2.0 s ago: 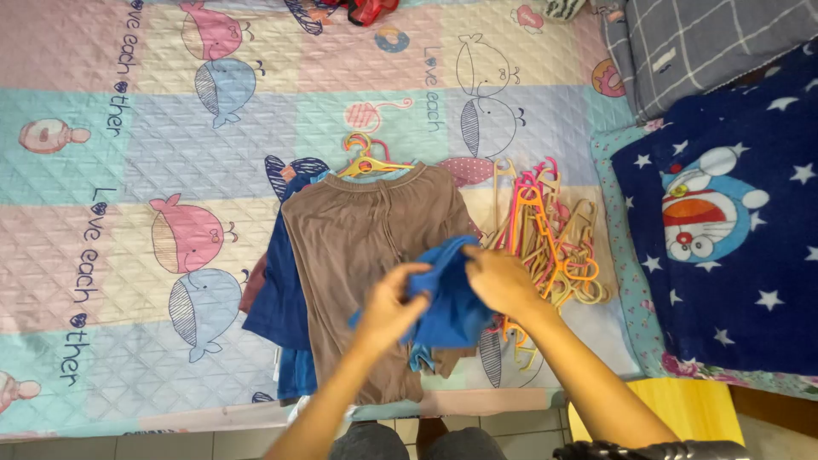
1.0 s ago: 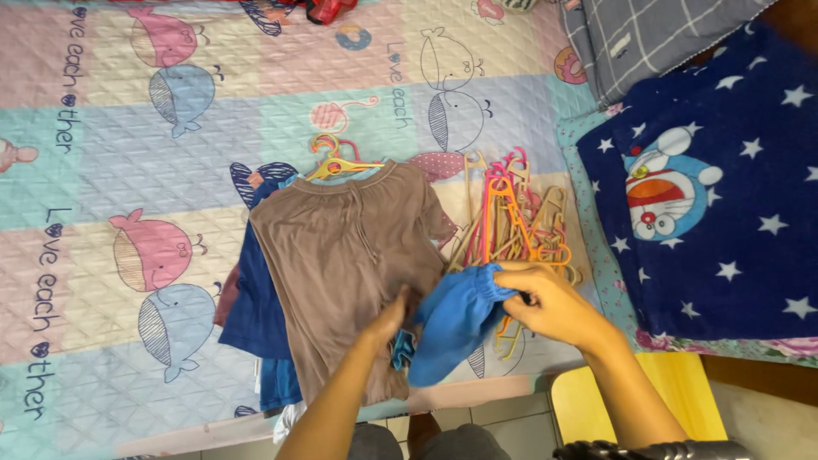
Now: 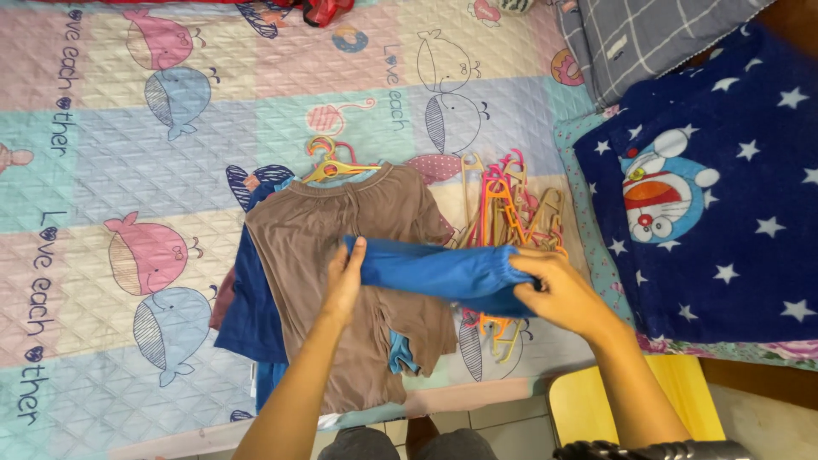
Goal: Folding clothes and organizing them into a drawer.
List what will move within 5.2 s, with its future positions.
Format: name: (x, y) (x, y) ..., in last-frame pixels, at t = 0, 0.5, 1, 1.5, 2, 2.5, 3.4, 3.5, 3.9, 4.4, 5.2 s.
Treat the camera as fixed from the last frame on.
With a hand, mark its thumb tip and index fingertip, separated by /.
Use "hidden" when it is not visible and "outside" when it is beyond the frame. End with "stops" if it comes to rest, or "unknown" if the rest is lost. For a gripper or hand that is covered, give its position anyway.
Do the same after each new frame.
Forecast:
blue shorts: (441, 275) (445, 277) (435, 269) (394, 317) (383, 285) (383, 284) (382, 282) (382, 285) (367, 272) (395, 280) (424, 265)
left hand: (359, 243)/(357, 238) (383, 286)/(384, 265) (356, 268)/(352, 257) (310, 281)/(298, 277) (307, 272)/(301, 252) (310, 274)/(308, 254) (341, 303)/(329, 299) (336, 296)/(326, 293) (319, 276)/(311, 271) (374, 301)/(347, 270) (405, 296)/(403, 274)
right hand: (521, 290)/(509, 276) (529, 272)/(523, 260) (524, 268)/(516, 256) (477, 300)/(457, 289) (452, 275)/(441, 263) (453, 267)/(441, 254) (453, 266)/(446, 258) (454, 268)/(446, 255) (441, 274)/(454, 248) (388, 348)/(380, 296) (447, 254)/(446, 245)

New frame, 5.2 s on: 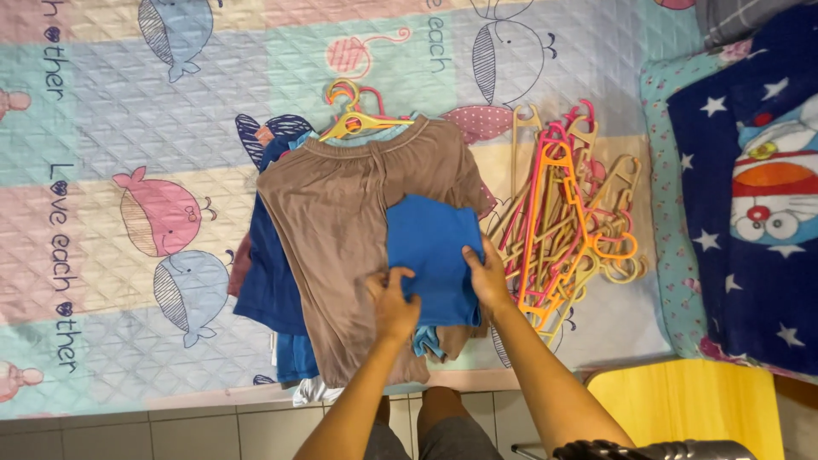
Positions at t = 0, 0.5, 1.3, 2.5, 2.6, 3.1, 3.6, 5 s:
blue shorts: (435, 259) (433, 261) (395, 281) (382, 277) (380, 276) (416, 255) (401, 259) (397, 258)
left hand: (411, 296)/(409, 272) (411, 306)/(406, 270) (337, 309)/(333, 306) (330, 299)/(334, 308) (343, 305)/(342, 314) (355, 298)/(358, 286) (345, 281)/(345, 260) (376, 258)/(347, 242)
right hand: (463, 248)/(462, 233) (457, 261)/(469, 244) (407, 226)/(418, 206) (379, 228)/(398, 209) (385, 249)/(399, 222) (422, 259)/(430, 241) (404, 308)/(385, 286) (420, 257)/(439, 250)

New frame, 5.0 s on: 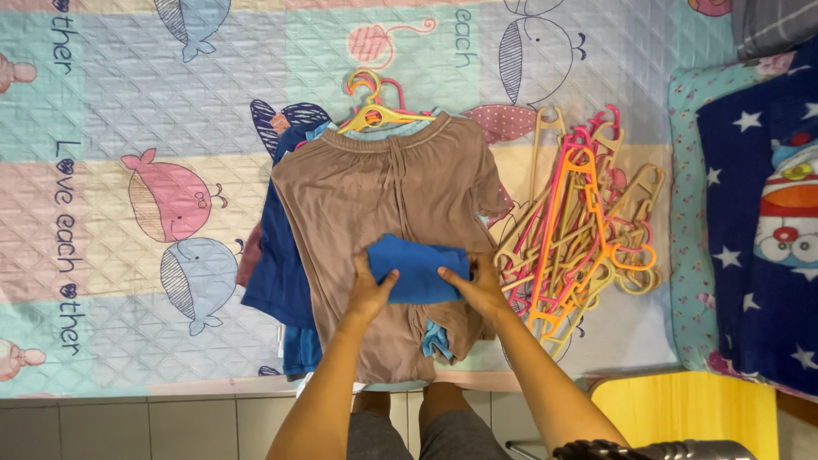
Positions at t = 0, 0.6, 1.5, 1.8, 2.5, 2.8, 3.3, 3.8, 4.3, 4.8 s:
blue shorts: (418, 270) (456, 306) outside outside outside outside outside outside outside outside
left hand: (396, 269)/(366, 250) (426, 302)/(418, 301) outside outside outside outside outside outside outside outside
right hand: (442, 271)/(461, 262) (491, 334)/(495, 302) outside outside outside outside outside outside outside outside

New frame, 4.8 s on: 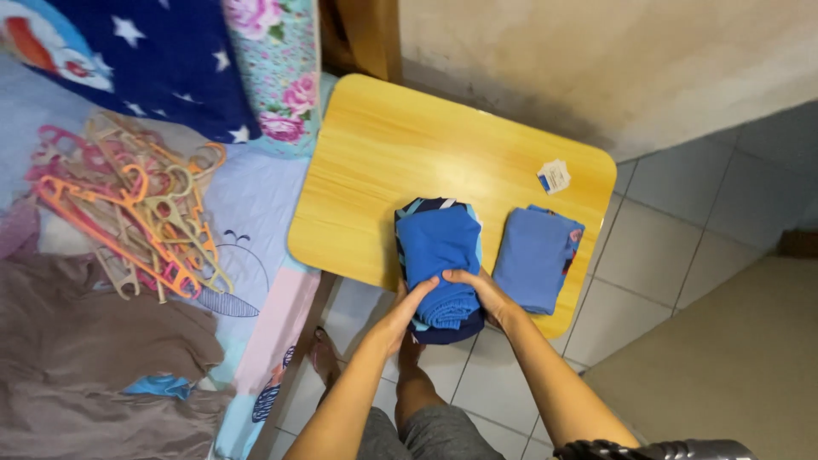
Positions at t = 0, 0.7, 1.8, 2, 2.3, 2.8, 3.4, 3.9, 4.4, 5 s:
blue shorts: (440, 262) (215, 448) outside outside outside outside outside outside outside outside
folded navy chevron-patterned clothes: (437, 270) outside outside outside outside outside outside outside outside outside
left hand: (434, 278)/(418, 273) outside outside outside outside outside outside outside outside outside
right hand: (449, 273)/(442, 268) (236, 446)/(246, 413) outside outside outside outside outside outside outside outside

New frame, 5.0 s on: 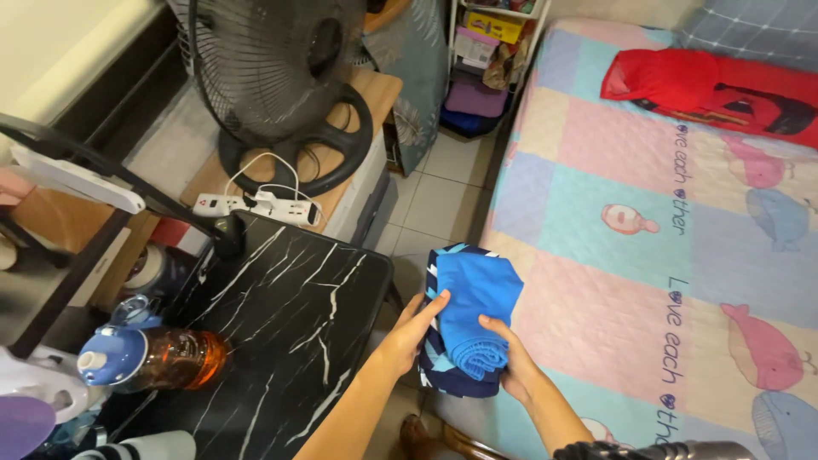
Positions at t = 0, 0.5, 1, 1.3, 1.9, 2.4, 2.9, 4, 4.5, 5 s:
blue shorts: (477, 309) (448, 273) (432, 223) (437, 194) (439, 160) (435, 157) (436, 167) (436, 176) stops
folded navy chevron-patterned clothes: (459, 322) (432, 284) (416, 233) (423, 206) (432, 168) (427, 163) (423, 170) (423, 180) stops
left hand: (445, 295)/(423, 296) (412, 262)/(409, 261) (399, 210)/(401, 213) (413, 176)/(405, 187) (420, 147)/(415, 157) (415, 145)/(409, 155) (358, 189)/(341, 180) (310, 199)/(315, 206) (308, 190)/(309, 199) (315, 192)/(325, 209)
right hand: (485, 318)/(469, 325) (456, 281)/(441, 289) (435, 231)/(426, 239) (437, 202)/(430, 210) (441, 165)/(433, 176) (436, 156)/(429, 167) (440, 165)/(431, 177) (439, 175)/(432, 187) (442, 175)/(434, 191) (443, 174)/(437, 191)

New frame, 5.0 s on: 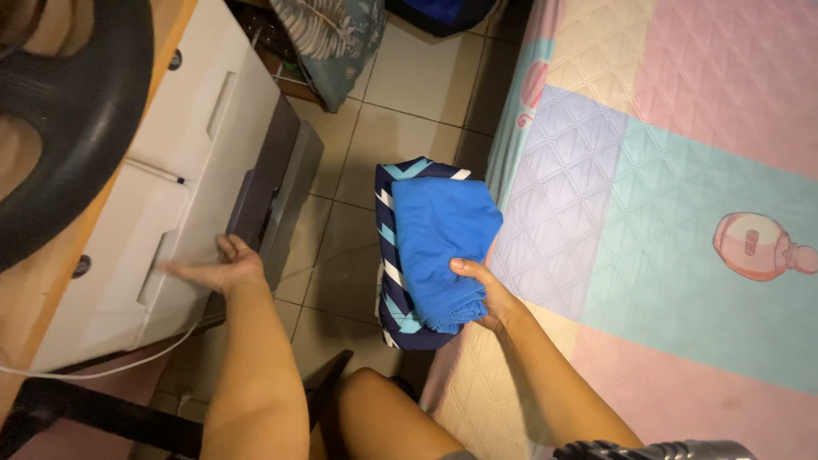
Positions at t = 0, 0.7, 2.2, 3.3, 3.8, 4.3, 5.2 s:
blue shorts: (444, 249) (443, 255) (435, 258) (429, 261) (432, 260) (427, 256) (430, 252)
folded navy chevron-patterned clothes: (414, 254) (411, 260) (404, 264) (391, 274) (394, 272) (387, 269) (396, 265)
wide light grey drawer: (217, 204) (217, 204) (218, 220) (152, 218) stops
wide dark purple-grey drawer: (258, 204) (258, 204) (258, 204) (198, 243) (184, 254) (217, 245) (307, 237)
left hand: (159, 263)/(197, 261) (185, 283)/(204, 240) (194, 287)/(220, 247) (174, 302)/(189, 282) (170, 322)/(185, 303) (216, 332)/(225, 288) (233, 287)/(212, 298)
right hand: (458, 261)/(434, 264) (458, 266)/(433, 271) (447, 268)/(427, 275) (446, 272)/(426, 284) (446, 267)/(424, 281) (441, 263)/(421, 280) (440, 264)/(422, 274)

